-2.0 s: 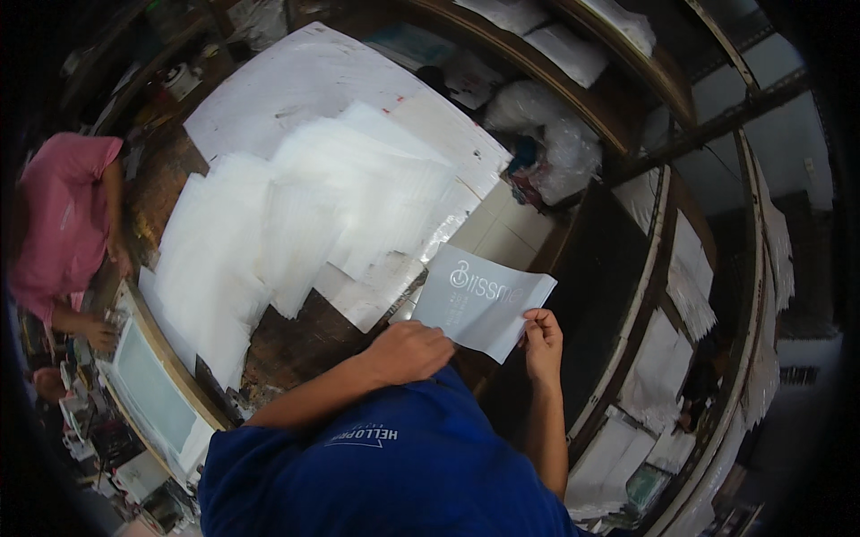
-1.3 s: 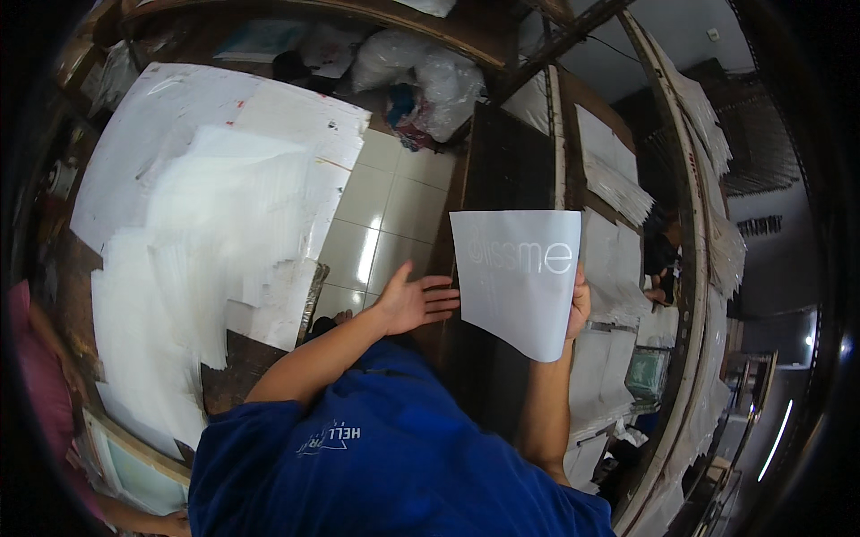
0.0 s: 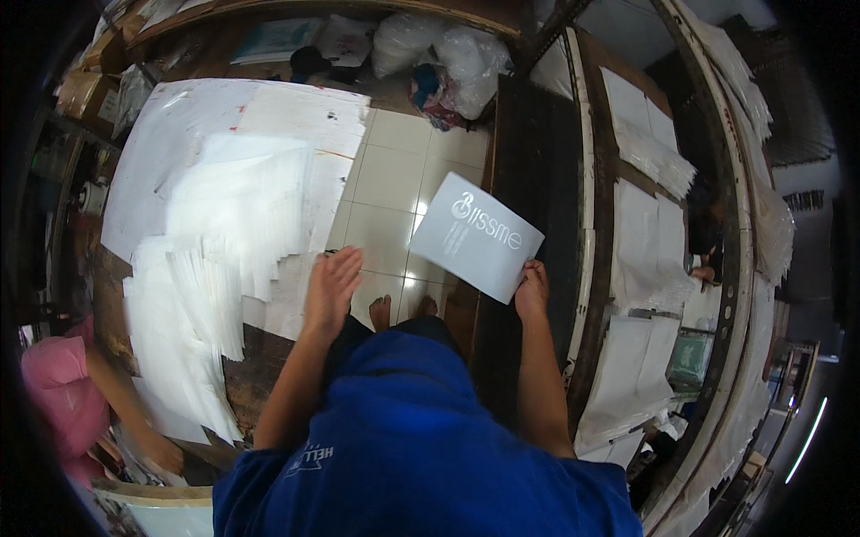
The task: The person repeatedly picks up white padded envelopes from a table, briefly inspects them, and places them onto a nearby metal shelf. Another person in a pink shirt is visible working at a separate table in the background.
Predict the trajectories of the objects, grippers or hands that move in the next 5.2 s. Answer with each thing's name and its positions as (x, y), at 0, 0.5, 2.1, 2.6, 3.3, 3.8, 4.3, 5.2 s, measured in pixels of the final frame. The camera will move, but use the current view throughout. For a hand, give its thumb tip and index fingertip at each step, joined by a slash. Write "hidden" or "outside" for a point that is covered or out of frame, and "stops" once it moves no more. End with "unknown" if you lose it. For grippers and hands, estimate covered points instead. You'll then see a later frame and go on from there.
frosted Blissme printed bag: (477, 238) (510, 288) (520, 295) stops
frosted Blissme printed bag: hidden hidden (314, 207) (448, 294) (722, 219) (695, 249) (783, 337) hidden
left hand: (319, 256)/(353, 252) (281, 337)/(295, 330) (252, 241)/(245, 220) (432, 309)/(439, 288) (473, 221)/(516, 237) (531, 214)/(604, 250) (481, 234)/(520, 257) (461, 266)/(484, 270)
right hand: (526, 269)/(528, 267) (523, 316)/(528, 311) (386, 240)/(385, 204) (454, 269)/(452, 262) (821, 224)/(816, 216) (792, 235)/(786, 226) (804, 414)/(809, 403) unknown

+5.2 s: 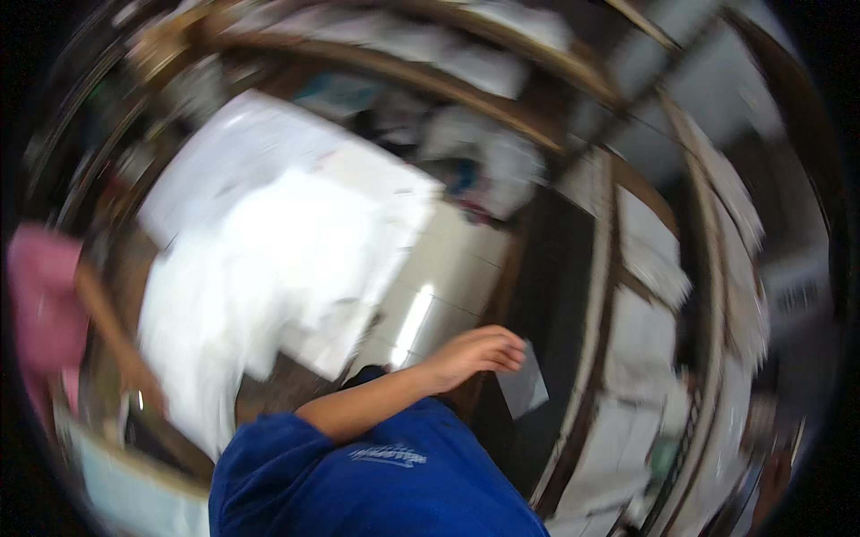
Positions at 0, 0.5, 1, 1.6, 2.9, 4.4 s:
left hand: (502, 336)/(517, 343) (310, 290)/(313, 282) (227, 245)/(208, 221) (216, 181)/(215, 167) (547, 499)/(579, 485) (457, 441)/(455, 426)

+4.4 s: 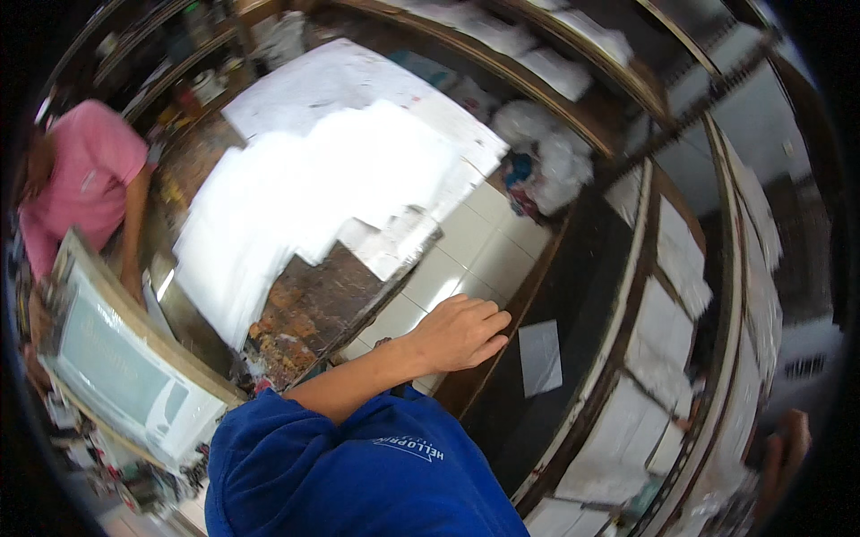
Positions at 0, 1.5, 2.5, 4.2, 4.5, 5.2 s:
frosted Blissme printed bag: hidden (340, 196) (462, 283) hidden hidden hidden
left hand: (497, 340)/(500, 322) (386, 262)/(389, 251) (423, 240)/(452, 242) (477, 269)/(484, 279) (460, 255)/(471, 260) (318, 140)/(316, 131)
right hand: (775, 426)/(777, 423) (398, 240)/(390, 226) (513, 334)/(507, 334) unknown

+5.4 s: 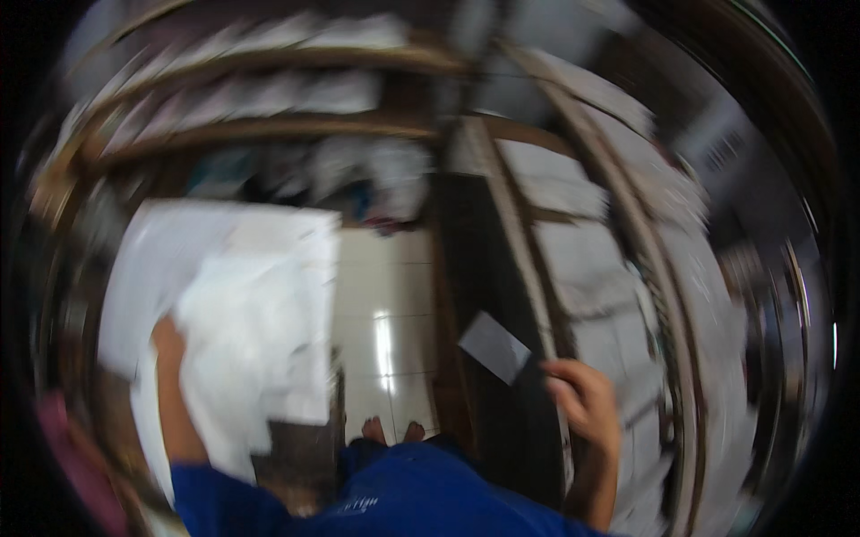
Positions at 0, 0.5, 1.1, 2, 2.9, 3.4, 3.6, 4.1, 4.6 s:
frosted Blissme printed bag: hidden (422, 340) (462, 341) (414, 366) (508, 382) (743, 439) (773, 440) (728, 486) hidden
left hand: (175, 327)/(171, 316) (362, 381)/(368, 371) (472, 417)/(474, 401) (325, 365)/(337, 352) (158, 362)/(148, 360) unknown
right hand: (555, 383)/(551, 369) (400, 376)/(388, 348) (472, 390)/(474, 382) (476, 397)/(477, 391) (522, 426)/(519, 409) unknown

